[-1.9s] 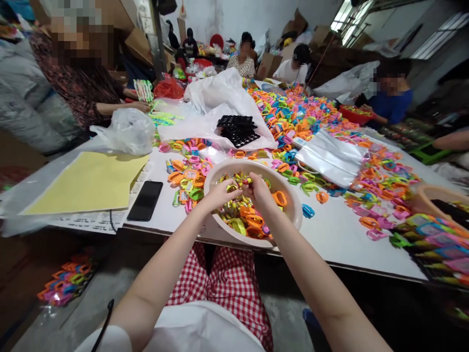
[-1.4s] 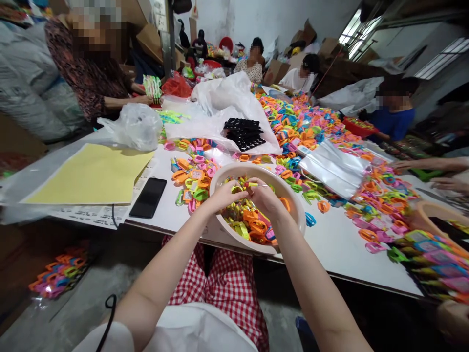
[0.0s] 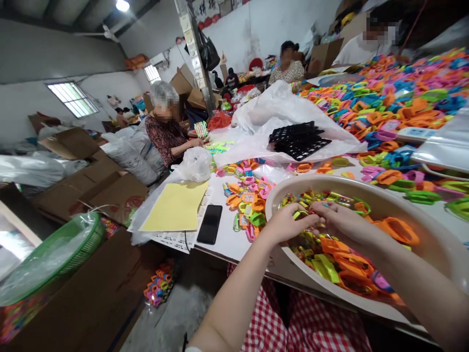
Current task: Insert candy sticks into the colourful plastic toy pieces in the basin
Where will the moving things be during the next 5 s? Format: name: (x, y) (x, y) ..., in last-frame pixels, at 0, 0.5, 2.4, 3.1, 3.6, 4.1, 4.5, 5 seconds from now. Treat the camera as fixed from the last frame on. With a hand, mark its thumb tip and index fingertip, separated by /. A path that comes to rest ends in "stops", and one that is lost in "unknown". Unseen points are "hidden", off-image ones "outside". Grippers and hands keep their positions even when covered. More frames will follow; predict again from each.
left hand: (319, 217)/(309, 219) (312, 215)/(304, 218) (294, 211)/(298, 197) (295, 212)/(300, 200) (296, 212)/(301, 202) stops

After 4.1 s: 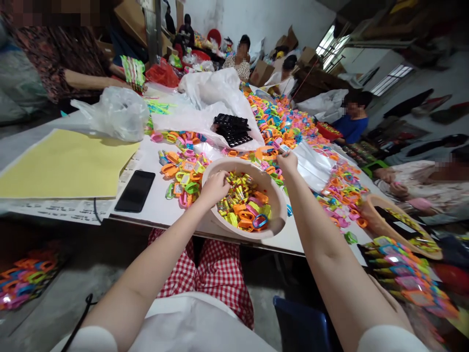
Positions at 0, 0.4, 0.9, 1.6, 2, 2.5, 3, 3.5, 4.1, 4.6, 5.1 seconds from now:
orange plastic toy piece: hidden hidden (233, 184) (228, 177) (225, 177) (229, 184) (230, 187) (229, 187) (228, 188) (220, 168) hidden
yellow wrapped candy stick: hidden hidden hidden (245, 177) (237, 179) (237, 178) (235, 182) (235, 181) (235, 183) hidden hidden

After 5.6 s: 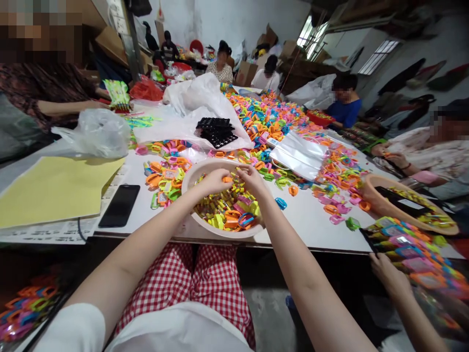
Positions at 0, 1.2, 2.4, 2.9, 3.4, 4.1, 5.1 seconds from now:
orange plastic toy piece: (227, 180) (220, 167) (219, 165) hidden hidden hidden hidden
pink plastic toy piece: hidden hidden hidden hidden hidden (230, 171) (225, 163)
yellow wrapped candy stick: hidden hidden hidden hidden (236, 172) hidden (235, 157)
left hand: (230, 182)/(229, 184) (227, 172)/(221, 172) (224, 164)/(223, 165) (193, 156)/(182, 146) (225, 175)/(230, 178) (234, 173)/(238, 168) (226, 165)/(231, 154)
right hand: (236, 169)/(237, 167) (228, 158)/(227, 164) (225, 160)/(225, 158) (218, 179)/(224, 176) (241, 169)/(242, 163) unknown

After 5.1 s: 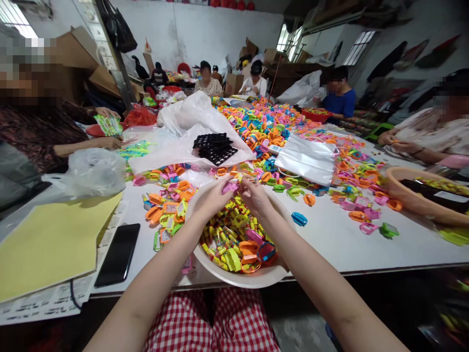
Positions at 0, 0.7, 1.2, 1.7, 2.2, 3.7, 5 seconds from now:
yellow-green plastic toy piece: hidden hidden hidden hidden hidden (236, 201) (228, 195)
left hand: (232, 191)/(235, 177) (229, 195)/(234, 179) (236, 188)/(230, 180) (232, 189)/(228, 178) (233, 190)/(230, 182) (243, 204)/(238, 204) (234, 195)/(233, 190)
right hand: (243, 178)/(243, 179) (248, 175)/(242, 184) (241, 180)/(239, 178) (236, 184)/(237, 183) (237, 184)/(238, 184) (231, 204)/(234, 201) (239, 179)/(238, 182)

